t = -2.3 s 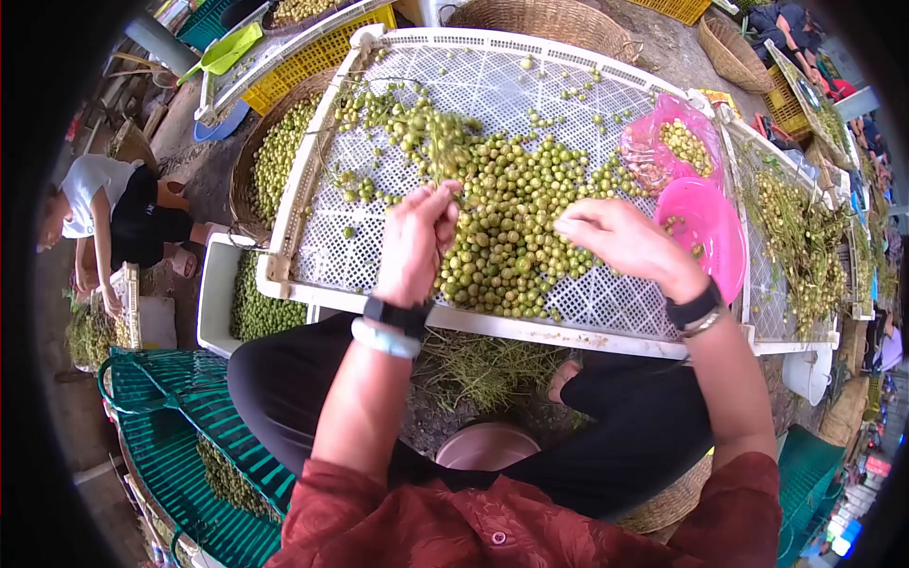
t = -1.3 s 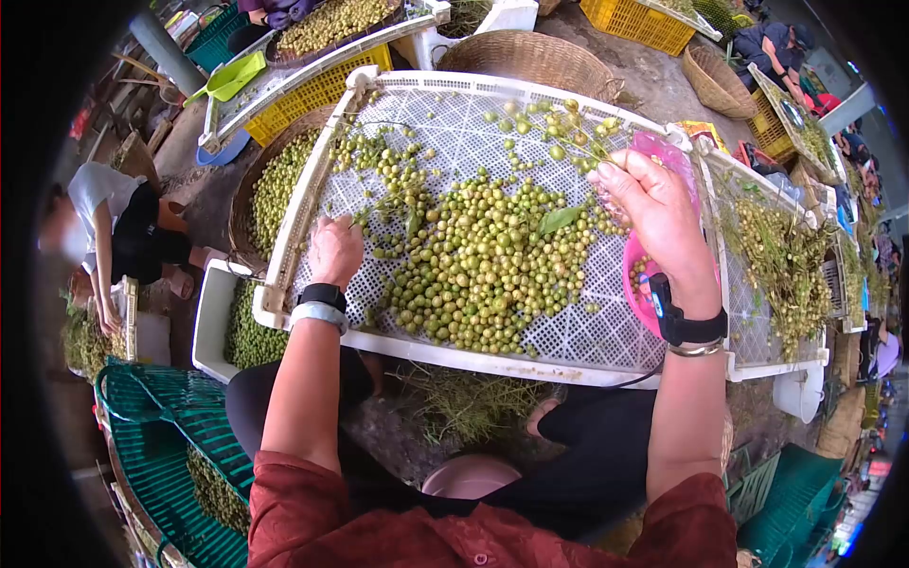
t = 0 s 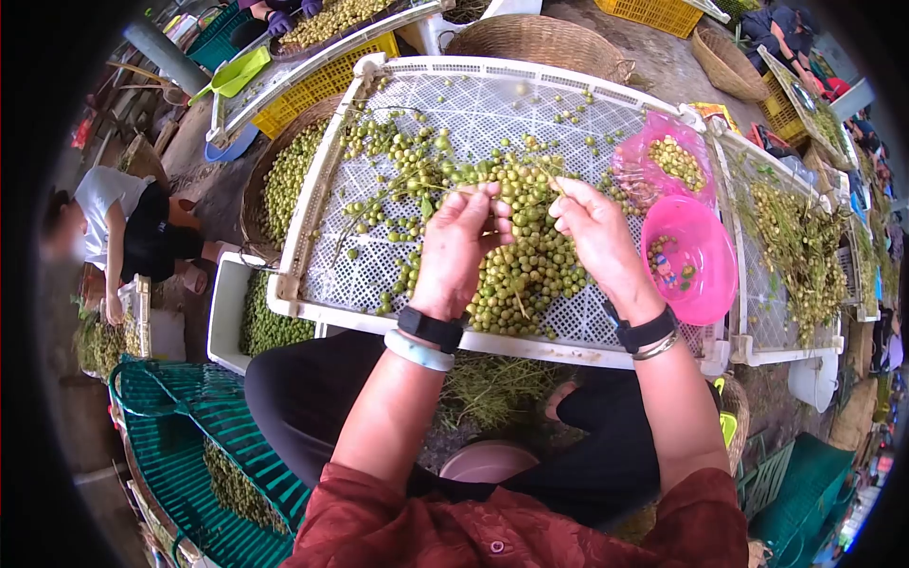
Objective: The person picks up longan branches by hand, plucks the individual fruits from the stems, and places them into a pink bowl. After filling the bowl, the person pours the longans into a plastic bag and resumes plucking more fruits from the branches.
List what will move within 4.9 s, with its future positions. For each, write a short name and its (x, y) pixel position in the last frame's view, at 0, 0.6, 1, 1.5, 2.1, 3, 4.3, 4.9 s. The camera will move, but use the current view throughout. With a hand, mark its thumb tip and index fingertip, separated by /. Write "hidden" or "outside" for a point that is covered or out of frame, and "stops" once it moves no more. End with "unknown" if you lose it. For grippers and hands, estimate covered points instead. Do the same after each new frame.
longan branch bunch: (497, 185) (492, 188) (522, 181) (539, 179) (549, 179) (515, 181) (529, 184) (537, 195)
left hand: (481, 194)/(496, 191) (467, 191)/(474, 195) (505, 205)/(513, 211) (508, 191)/(517, 193) (526, 201)/(533, 206) (484, 179)/(492, 183) (525, 216)/(531, 201) (532, 227)/(543, 208)
right hand: (561, 202)/(552, 187) (551, 206)/(545, 193) (536, 207)/(533, 196) (596, 170)/(583, 183) (574, 200)/(575, 208) (594, 209)/(576, 210) (553, 203)/(555, 193) (559, 219)/(570, 217)

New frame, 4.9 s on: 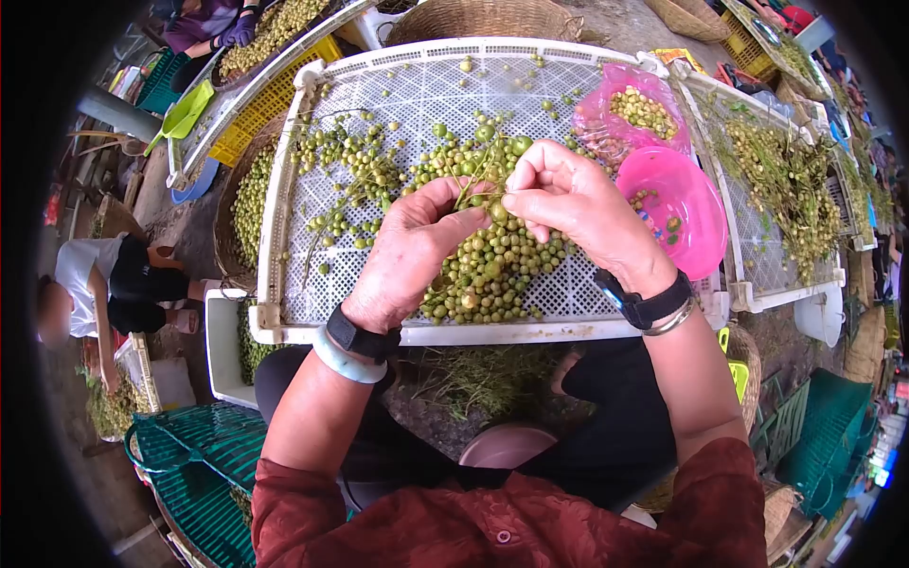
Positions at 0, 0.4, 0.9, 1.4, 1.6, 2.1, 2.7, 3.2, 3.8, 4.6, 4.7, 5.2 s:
longan branch bunch: (483, 177) (503, 167) (504, 162) (496, 167) (484, 179) (461, 224) (433, 258) (424, 270) (423, 269) (392, 271) (389, 274) (421, 283)
left hand: (484, 213)/(494, 190) (482, 199)/(497, 192) (479, 182)/(496, 186) (474, 180)/(489, 192) (456, 190)/(474, 204) (443, 240)/(459, 245) (428, 270)/(430, 272) (450, 283)/(450, 283) (428, 271)/(429, 287) (401, 254)/(404, 265) (401, 258)/(403, 267) (429, 275)/(431, 272)
right hand: (511, 199)/(523, 194) (635, 81)/(628, 85) (552, 155)/(544, 152) (573, 131)/(560, 139) (595, 122)/(580, 135) (506, 226)/(507, 224) (527, 227)/(520, 224) (461, 271)/(467, 257) (496, 234)/(491, 225) (425, 365)/(433, 334) (424, 368)/(427, 344) (462, 320)/(462, 308)

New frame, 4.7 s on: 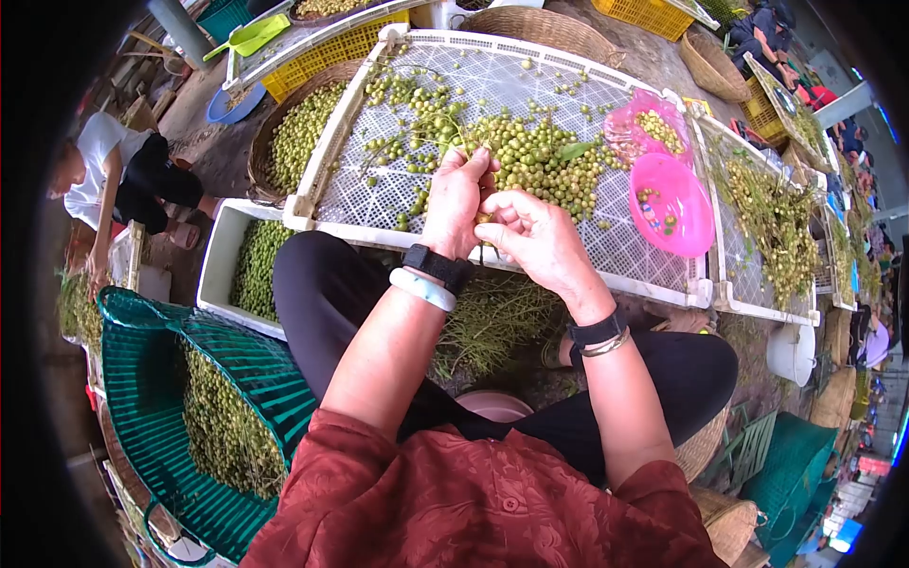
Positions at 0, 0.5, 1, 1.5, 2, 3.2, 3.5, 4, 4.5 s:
longan branch bunch: (476, 153) (493, 172) (513, 174) (524, 177) (535, 170) (516, 180) (518, 180) (533, 184) (546, 172)
left hand: (484, 150)/(483, 157) (501, 169)/(501, 170) (519, 180)/(514, 168) (534, 198)/(528, 179) (544, 182)/(542, 171) (525, 190)/(521, 186) (523, 187)/(519, 187) (545, 201)/(534, 209) (551, 183)/(548, 188)
right hand: (482, 231)/(488, 216) (520, 205)/(520, 199) (528, 194)/(536, 190) (535, 181)/(539, 189) (600, 192)/(599, 180) (532, 212)/(533, 208) (534, 200)/(530, 205) (540, 189)/(543, 197) (563, 187)/(561, 191)

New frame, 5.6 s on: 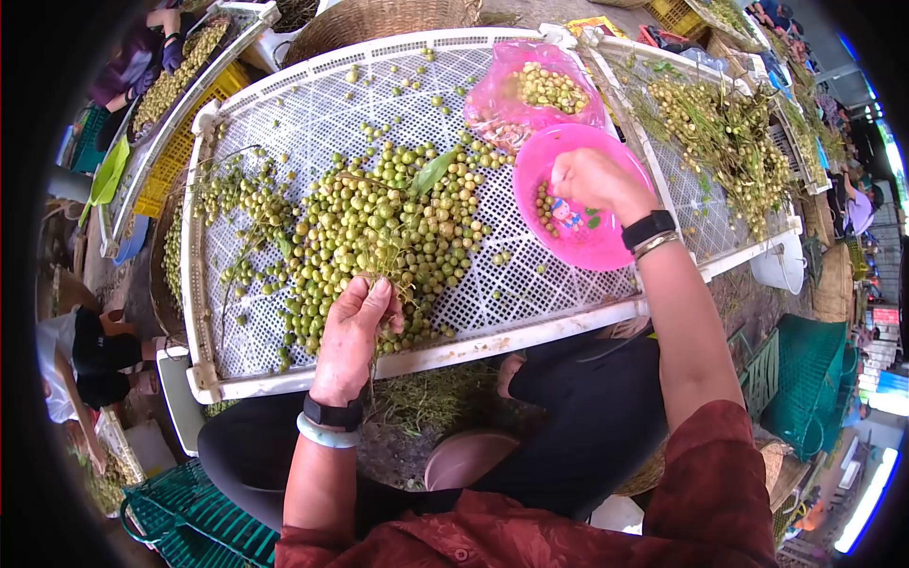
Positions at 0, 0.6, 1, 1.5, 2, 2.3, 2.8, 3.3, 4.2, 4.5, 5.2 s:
longan branch bunch: (384, 270) (383, 271) (376, 266) (343, 272) (351, 290) (363, 278) (363, 269) (349, 271) (342, 268) (352, 252) (378, 248)
left hand: (384, 283)/(392, 295) (386, 285)/(397, 293) (382, 281)/(384, 294) (371, 282)/(373, 284) (380, 296)/(381, 309) (381, 288)/(387, 302) (385, 288)/(385, 288) (362, 277)/(372, 284) (359, 271)/(359, 287) (367, 267)/(375, 262) (388, 274)/(396, 266)
right hand: (561, 186)/(563, 183) (581, 145)/(582, 149) (575, 173)/(585, 167) (463, 216)/(471, 203) (388, 312)/(378, 296) (391, 304)/(398, 293) (392, 272)/(406, 268) (380, 280)/(392, 277) (417, 253)/(432, 248) (539, 91)/(543, 88) (565, 77)/(562, 77)

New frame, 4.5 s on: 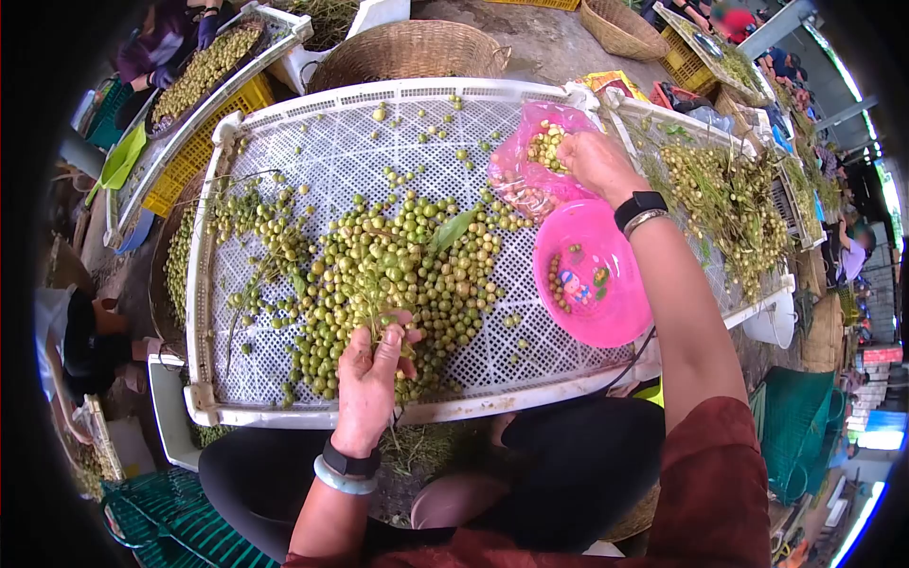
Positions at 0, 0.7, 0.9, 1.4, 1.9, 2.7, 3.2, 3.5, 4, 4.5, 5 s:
longan branch bunch: (378, 310) (402, 306) (417, 309) (415, 311) (351, 298) (333, 305) (336, 302) (349, 316) (356, 327) (373, 341) (393, 344)
left hand: (392, 326)/(399, 321) (412, 334)/(418, 325) (423, 333)/(436, 335) (418, 341)/(433, 338) (360, 324)/(379, 340) (328, 322)/(330, 348) (333, 320)/(353, 321) (349, 341)/(365, 349) (345, 359)/(363, 353) (361, 361)/(381, 363) (374, 363)/(390, 349)
right hand: (563, 159)/(567, 156) (588, 145)/(584, 143) (590, 134)/(587, 129) (574, 135)/(578, 133) (366, 293)/(376, 278) (388, 277)/(387, 275) (373, 283)/(386, 287) (421, 229)/(436, 236) (394, 287)/(409, 285) (402, 284)/(419, 303) (487, 206)/(468, 249)

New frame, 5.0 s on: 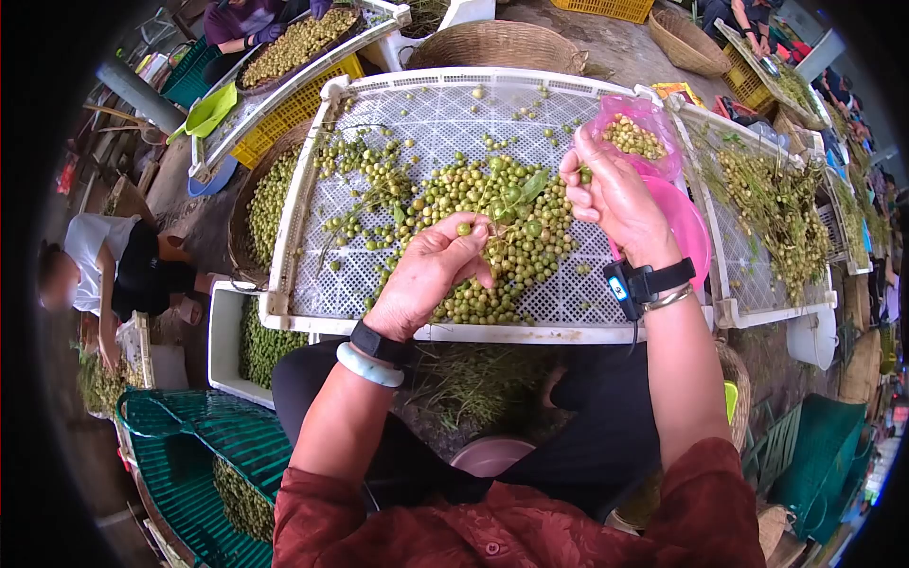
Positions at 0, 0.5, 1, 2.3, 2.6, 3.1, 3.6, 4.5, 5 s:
longan branch bunch: (503, 224) (511, 226) (517, 232) (504, 225) (512, 226) (510, 228) (504, 222) (522, 218) (537, 225)
left hand: (487, 232)/(497, 233) (501, 222)/(500, 238) (513, 225)/(513, 237) (516, 234)/(503, 238) (516, 237)/(501, 246) (514, 235)/(506, 243) (510, 214)/(513, 220) (535, 223)/(537, 231) (555, 248)/(558, 247)
right hand: (581, 136)/(564, 167) (507, 204)/(502, 210) (516, 206)/(512, 207) (519, 208)/(508, 218) (519, 215)/(512, 226) (516, 226)/(511, 224) (523, 206)/(515, 213) (560, 222)/(563, 224) (582, 203)/(562, 193)

